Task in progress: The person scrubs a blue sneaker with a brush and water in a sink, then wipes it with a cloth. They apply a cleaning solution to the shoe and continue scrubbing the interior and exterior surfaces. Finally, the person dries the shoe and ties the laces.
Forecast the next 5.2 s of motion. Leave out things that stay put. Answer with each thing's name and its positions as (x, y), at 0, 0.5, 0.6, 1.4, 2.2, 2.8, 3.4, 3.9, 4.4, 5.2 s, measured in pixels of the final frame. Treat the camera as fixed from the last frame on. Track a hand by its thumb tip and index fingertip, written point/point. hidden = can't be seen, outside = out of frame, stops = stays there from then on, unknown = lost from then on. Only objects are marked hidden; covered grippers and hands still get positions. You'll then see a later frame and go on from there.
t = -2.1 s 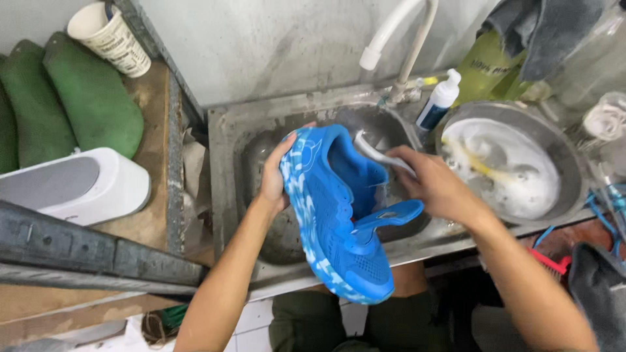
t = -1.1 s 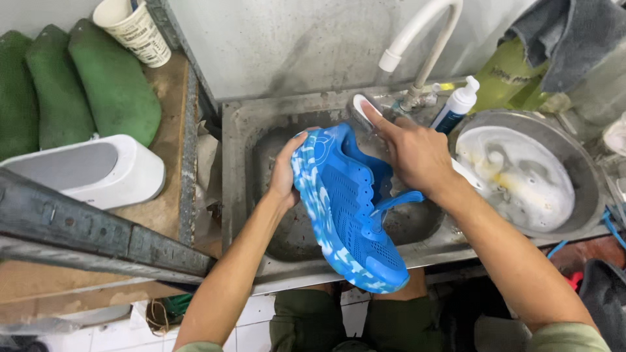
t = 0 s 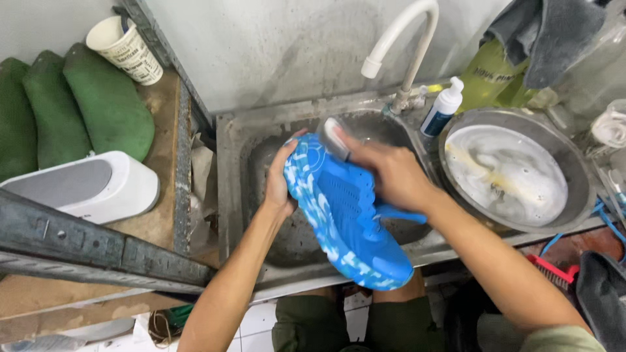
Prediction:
blue unlaced sneaker: (342, 213) (345, 206) (346, 209) (340, 204) (369, 209) (518, 284) (611, 336) (539, 298) (338, 151) (300, 116)
white long-handled brush: (342, 145) (344, 150) (347, 147) (345, 148) (521, 190) (543, 201) stops
dark gray cloth: (602, 293) (602, 293) (602, 293) (602, 293) (602, 293) (602, 293) outside (478, 167) (394, 158) (365, 115)
left hand: (298, 145)/(307, 134) (296, 145)/(303, 131) (298, 145)/(305, 132) (291, 146)/(297, 131) (313, 150)/(324, 134) (500, 183)/(509, 165) (623, 229)/(623, 208) (543, 258)/(516, 176) (406, 220)/(398, 211) (343, 174)/(316, 152)
right hand: (351, 172)/(338, 145) (360, 181)/(342, 148) (358, 171)/(347, 143) (352, 185)/(342, 149) (504, 195)/(497, 169) outside outside (585, 199)/(594, 219) (424, 114)/(381, 150) (376, 135)/(373, 116)

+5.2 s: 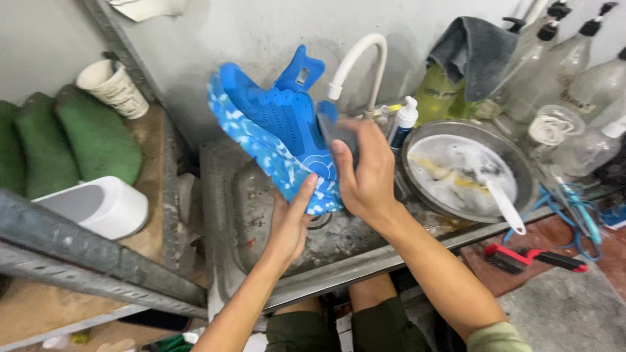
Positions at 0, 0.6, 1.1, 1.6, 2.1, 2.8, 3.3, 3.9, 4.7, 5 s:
blue unlaced sneaker: (279, 135) (305, 154) (290, 163) (300, 169) (293, 172) (300, 180) (299, 179) (303, 174) (290, 166) (292, 166)
dark gray cloth: (335, 132) (362, 174) (522, 201) hidden hidden hidden hidden hidden hidden hidden
white foam pump bottle with blue label: (403, 123) (403, 123) (403, 123) (403, 123) (405, 106) (334, 149) (334, 146) (398, 114) (347, 195) (351, 175)
left hand: (319, 179)/(296, 167) (319, 214)/(302, 186) (274, 227)/(293, 208) (269, 188)/(321, 191) (265, 190)/(302, 192) (270, 196)/(309, 202) (269, 196)/(309, 200) (267, 206)/(289, 206) (261, 199)/(284, 194) (262, 198)/(286, 193)
right hand: (340, 142)/(337, 129) (374, 146)/(370, 188) (571, 144)/(563, 184) (410, 136)/(431, 116) (398, 101)/(418, 73) (334, 163)/(306, 130) (338, 162)/(309, 136) (384, 119)/(405, 82) (337, 215)/(320, 178) (340, 198)/(327, 150)

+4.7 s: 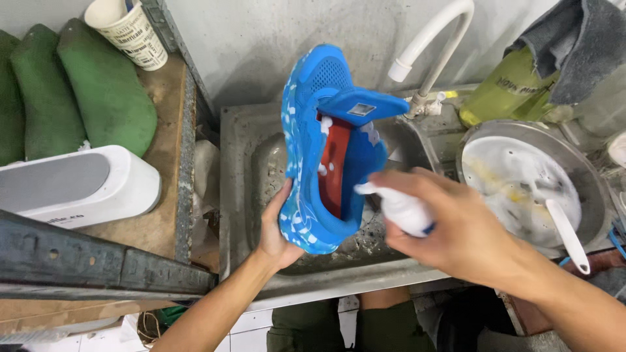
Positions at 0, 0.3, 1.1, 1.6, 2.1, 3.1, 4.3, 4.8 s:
blue unlaced sneaker: (328, 152) (331, 154) (330, 157) (331, 152) (312, 158) (305, 146) (337, 178) (309, 149)
white long-handled brush: (560, 220) (560, 220) hidden hidden (562, 201) (412, 207) (392, 189) (367, 205)
white foam pump bottle with blue label: (406, 210) (416, 187) (469, 99) (463, 118) stops
left hand: (289, 187)/(315, 183) (292, 187)/(319, 184) (289, 192)/(298, 201) (310, 158)/(325, 185) (284, 190)/(305, 196) (280, 147)/(310, 145) (312, 158)/(331, 160) (283, 146)/(312, 142)
right hand: (388, 231)/(376, 186) (395, 211)/(392, 150) (449, 101)/(486, 69) (451, 130)/(488, 85) (581, 231)/(563, 201) (428, 215)/(430, 222) (395, 198)/(398, 200) (396, 252)/(390, 246)

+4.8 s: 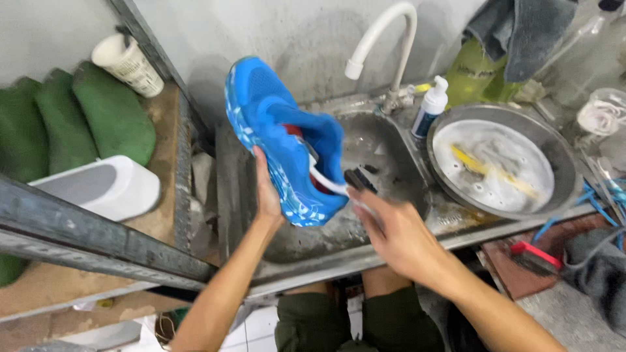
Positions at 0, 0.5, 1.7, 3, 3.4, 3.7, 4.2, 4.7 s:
blue unlaced sneaker: (284, 145) (314, 158) (321, 190) (306, 188) (309, 186) (307, 190) (306, 191) (312, 185)
white long-handled brush: (337, 188) (368, 165) (350, 193) (320, 183) (331, 172) (307, 196) (307, 201) (316, 175)
left hand: (257, 143)/(287, 140) (293, 160)/(294, 152) (306, 137)/(302, 132) (291, 130)/(288, 135) (295, 128)/(301, 129) (299, 128)/(303, 137) (294, 130)/(303, 131) (301, 125)/(305, 125)
right hand: (360, 222)/(356, 219) (356, 169)/(354, 168) (358, 212)/(353, 209) (336, 201)/(326, 196) (354, 153)/(342, 153) (296, 136)/(301, 177) (302, 150)/(311, 176) (310, 123)/(323, 160)

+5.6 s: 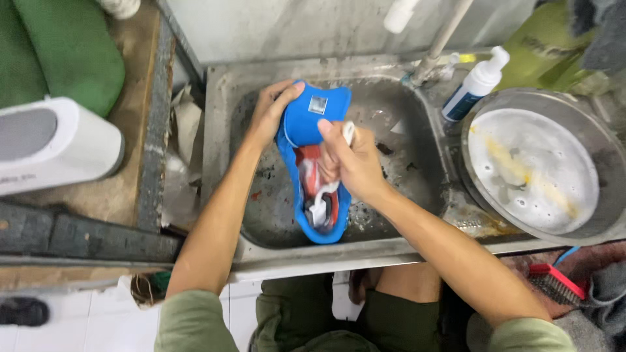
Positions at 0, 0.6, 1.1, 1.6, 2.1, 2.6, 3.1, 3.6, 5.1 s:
blue unlaced sneaker: (311, 164) (316, 160) (319, 161) (315, 155) (316, 158) (316, 162) (321, 157) (321, 158) (285, 124)
white long-handled brush: (330, 184) (324, 179) (340, 134) (320, 181) (333, 164) (337, 151) (360, 174) outside (408, 147)
left hand: (310, 88)/(316, 90) (313, 86)/(316, 86) (306, 85)/(318, 83) (315, 85)/(321, 86) (311, 79)/(314, 79) (305, 84)/(315, 96) (312, 84)/(320, 87) (308, 82)/(310, 98) outside/(257, 12)
right hand: (345, 108)/(343, 151) (353, 77)/(357, 129) (376, 56)/(380, 110) (291, 146)/(313, 185) (333, 113)/(333, 134) (375, 72)/(361, 123) (389, 137)/(396, 162) outside (418, 166)/(414, 166)

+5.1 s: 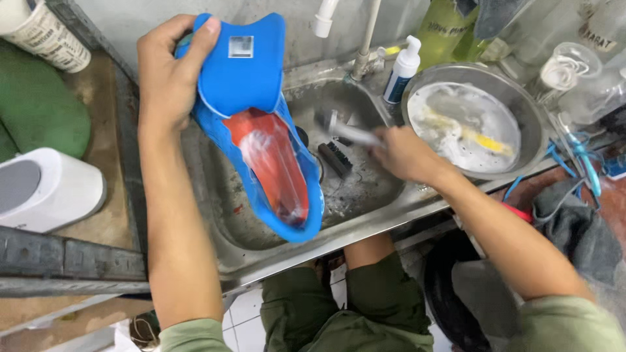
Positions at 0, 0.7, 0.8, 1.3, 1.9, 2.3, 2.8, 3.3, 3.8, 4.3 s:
blue unlaced sneaker: (256, 132) (275, 153) (276, 152) (282, 168) (279, 170) (286, 169) (282, 168) (289, 170) (290, 170) (286, 166)
white long-handled brush: (364, 138) (370, 122) (382, 135) (334, 206) (299, 167) (306, 163) (312, 179) (316, 188) (311, 173) (298, 175)
left hand: (215, 27)/(217, 45) (249, 67)/(248, 83) (248, 68)/(247, 90) (257, 104)/(258, 108) (258, 104)/(260, 107) (263, 104)/(264, 104) (255, 106)/(262, 108) (261, 108)/(271, 109) (260, 112)/(269, 111) (253, 114)/(268, 113)
right hand: (376, 151)/(373, 153) (390, 146)/(388, 154) (407, 162)/(400, 163) (369, 220)/(349, 207) (316, 190)/(299, 166) (328, 183)/(319, 166) (343, 214)/(330, 193) (339, 215)/(333, 201) (323, 190)/(314, 166) (314, 196)/(300, 173)

